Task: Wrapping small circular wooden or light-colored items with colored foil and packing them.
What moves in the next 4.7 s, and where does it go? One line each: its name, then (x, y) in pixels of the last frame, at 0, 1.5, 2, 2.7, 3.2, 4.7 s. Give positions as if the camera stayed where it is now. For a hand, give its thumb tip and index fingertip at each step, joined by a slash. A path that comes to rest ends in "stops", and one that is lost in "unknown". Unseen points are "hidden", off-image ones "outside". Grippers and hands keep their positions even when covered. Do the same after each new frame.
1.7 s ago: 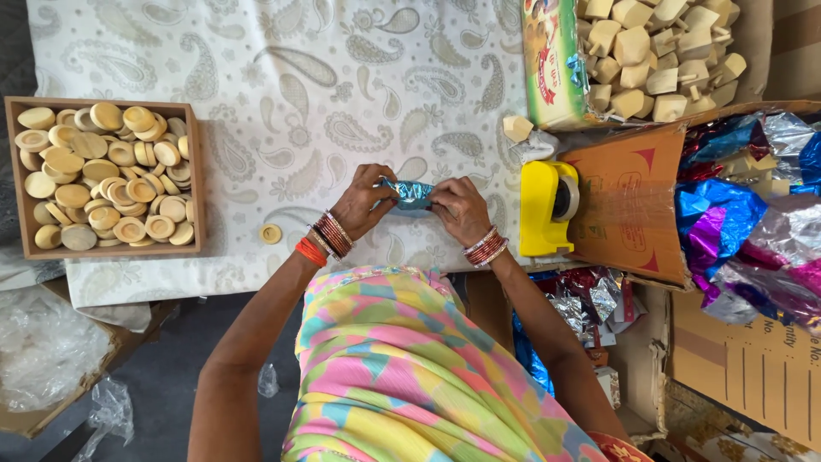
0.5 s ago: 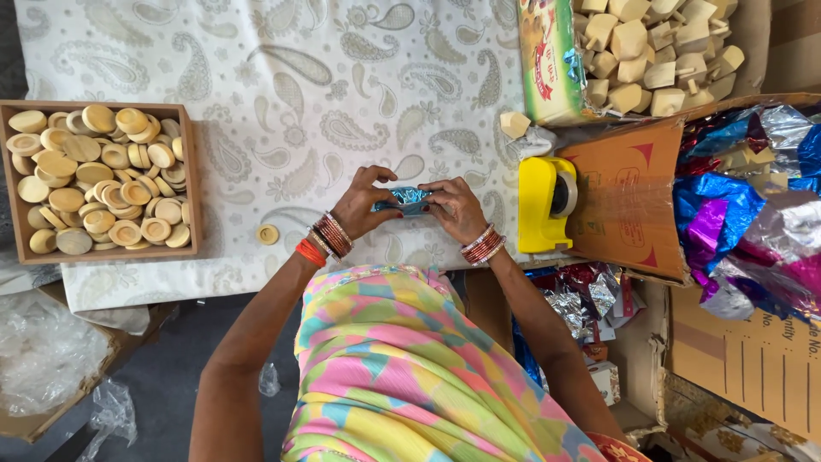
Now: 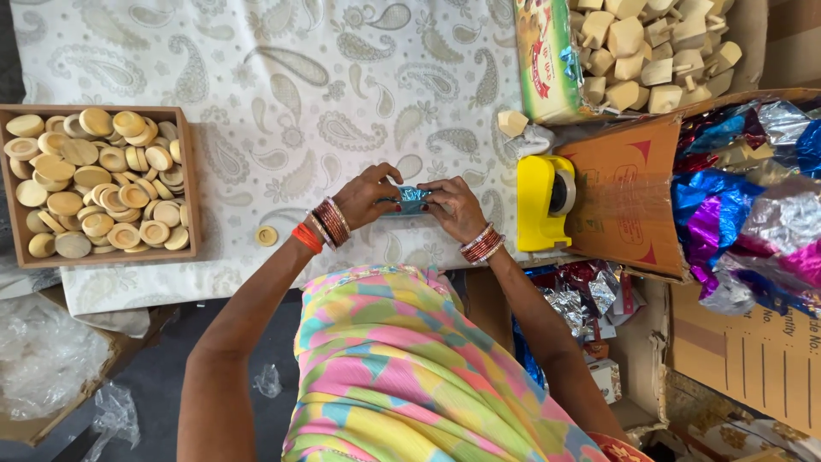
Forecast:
left hand: (394, 210)/(396, 202) (395, 207)/(393, 181) (397, 201)/(386, 160) (396, 201)/(394, 171) (394, 201)/(388, 172) (392, 198)/(357, 198)

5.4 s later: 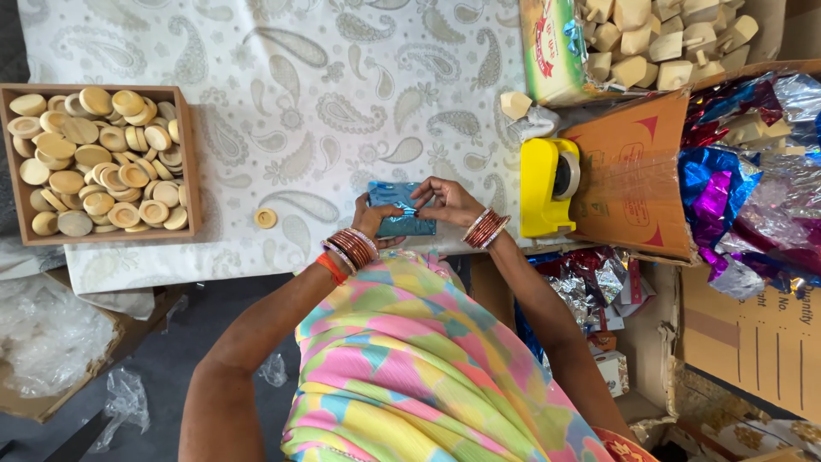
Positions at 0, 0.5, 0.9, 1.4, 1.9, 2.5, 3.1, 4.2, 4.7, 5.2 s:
light blue foil-wrapped box: (400, 208) (389, 182) (394, 175) (402, 174) (405, 177) (404, 177) (404, 175) stops
left hand: (401, 211)/(377, 195) (386, 205)/(349, 170) (393, 193)/(357, 166) (402, 190)/(368, 166) (404, 192)/(367, 170) stops
right hand: (417, 217)/(414, 198) (431, 196)/(430, 177) (478, 197)/(480, 184) (598, 260)/(597, 255) (581, 225)/(574, 217) (576, 222)/(578, 213) (565, 236)/(581, 228) (432, 210)/(431, 208) (426, 188)/(414, 192) (420, 193)/(440, 159)

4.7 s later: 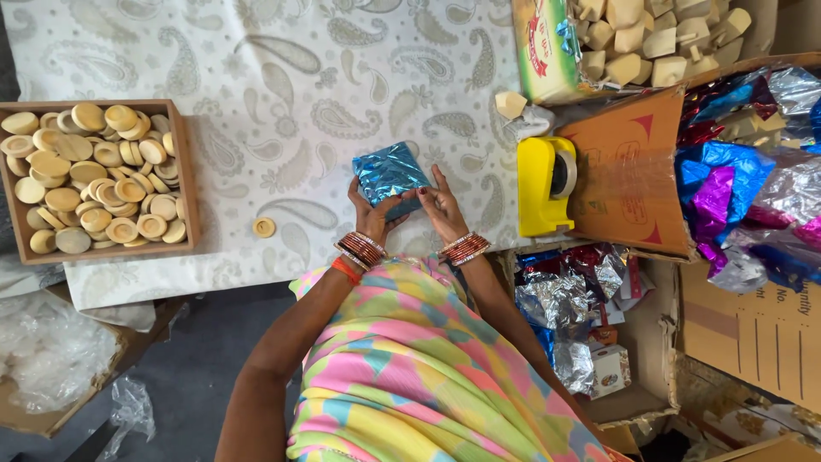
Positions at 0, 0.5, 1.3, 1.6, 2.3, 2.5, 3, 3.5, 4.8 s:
left hand: (396, 198)/(358, 177) (398, 199)/(360, 177) (398, 201)/(360, 177) (396, 203)/(358, 178) (397, 201)/(357, 177) (398, 202)/(358, 178) (388, 179)/(354, 171) (344, 185)/(346, 188) (327, 161)/(317, 153)
right hand: (419, 190)/(408, 195) (414, 195)/(434, 160) (411, 199)/(422, 168) (407, 195)/(417, 152) (405, 204)/(428, 162) (401, 220)/(419, 174) (409, 197)/(393, 177) (426, 181)/(437, 161) (394, 214)/(389, 144)

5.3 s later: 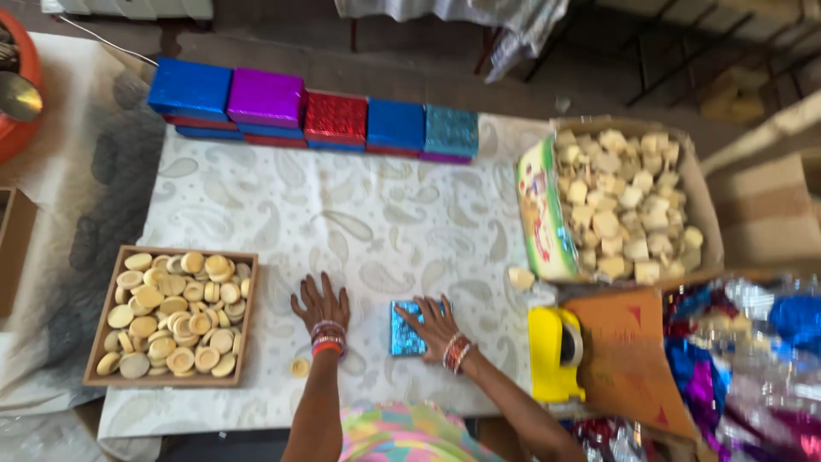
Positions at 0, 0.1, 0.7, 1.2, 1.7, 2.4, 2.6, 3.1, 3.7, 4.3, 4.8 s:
light blue foil-wrapped box: (417, 327) (415, 322) (386, 143) (339, 109) (337, 110) (342, 116) stops
left hand: (342, 290)/(321, 273) (343, 285)/(322, 269) (348, 284)/(327, 270) (349, 287)/(327, 273) (350, 289)/(328, 276) (349, 284)/(328, 270) (349, 283)/(328, 268) (367, 286)/(342, 269) (392, 318)/(345, 268) (373, 357)/(370, 315) (389, 388)/(375, 331)
right hand: (424, 360)/(396, 307) (426, 353)/(398, 300) (396, 178)/(373, 117) (350, 139)/(327, 80) (346, 142)/(325, 85) (326, 202)/(316, 157) (353, 289)/(348, 249) (443, 428)/(466, 407) (469, 401)/(480, 376) (499, 383)/(494, 375) (604, 243)/(610, 213)

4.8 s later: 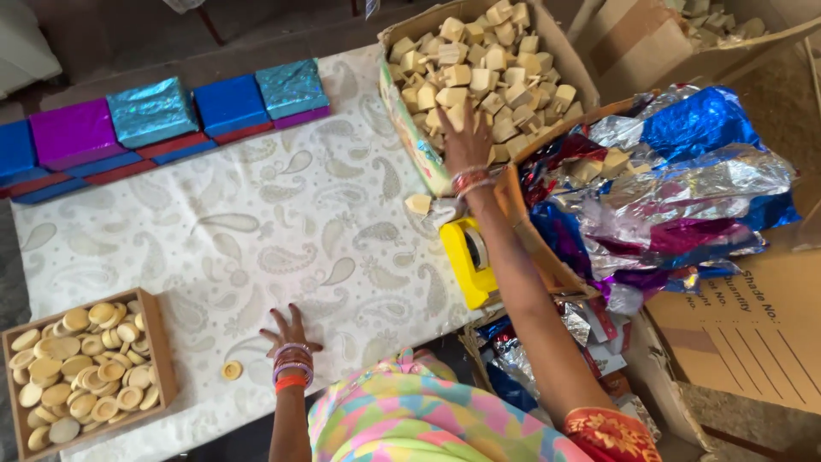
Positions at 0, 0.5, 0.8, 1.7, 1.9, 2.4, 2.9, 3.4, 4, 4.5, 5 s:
white cloth: (444, 210) (444, 210) (444, 210) (446, 221) (429, 223) (342, 292) (333, 294) (259, 316) (264, 306) (282, 313) (303, 311)
wooden spinning top: hidden (455, 138) (347, 280) (356, 299) (356, 299) hidden hidden hidden (322, 299) (300, 297) (307, 278)
wooden spinning top: hidden (448, 141) (338, 281) (322, 311) (322, 311) (322, 311) (322, 311) (322, 311) hidden hidden hidden
left hand: (324, 349)/(292, 303) (329, 347)/(297, 299) (326, 349)/(295, 299) (324, 354)/(295, 305) (315, 350)/(296, 314) (307, 287)/(331, 278) (325, 287)/(334, 279) (241, 305)/(254, 298) (259, 305)/(278, 298) (283, 305)/(313, 294) (301, 300)/(329, 287)
right hand: (454, 135)/(443, 102) (453, 164)/(441, 137) (337, 293)/(332, 284) (458, 208)/(459, 211) (431, 213)/(434, 209) (351, 273)/(329, 272) (355, 274)/(338, 274) (334, 303)/(333, 286) (311, 302)/(313, 285) (276, 318)/(283, 292) (283, 297)/(284, 262)

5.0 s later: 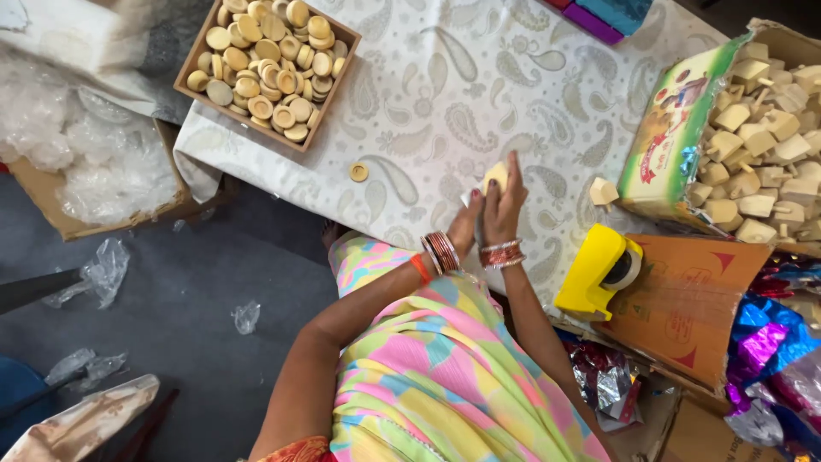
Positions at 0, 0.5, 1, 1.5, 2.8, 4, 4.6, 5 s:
white cloth: (471, 201) (483, 206) (489, 185) (485, 179) (500, 161) (495, 167) stops
wooden spinning top: (495, 178) (508, 192) (503, 191) (500, 191) (508, 187) (493, 200) (501, 198) (490, 199)
left hand: (474, 191)/(492, 198) (487, 199)/(507, 202) (484, 187)/(505, 190) (483, 179)/(504, 188) (494, 166)/(517, 177) (491, 169)/(509, 176) (494, 176)/(512, 182) (488, 169)/(507, 178)
right hand: (490, 182)/(511, 154) (506, 198)/(529, 173) (498, 204)/(517, 179) (495, 208)/(515, 180) (502, 196)/(533, 171) (485, 212)/(503, 188) (496, 212)/(512, 186) (492, 209)/(515, 187)

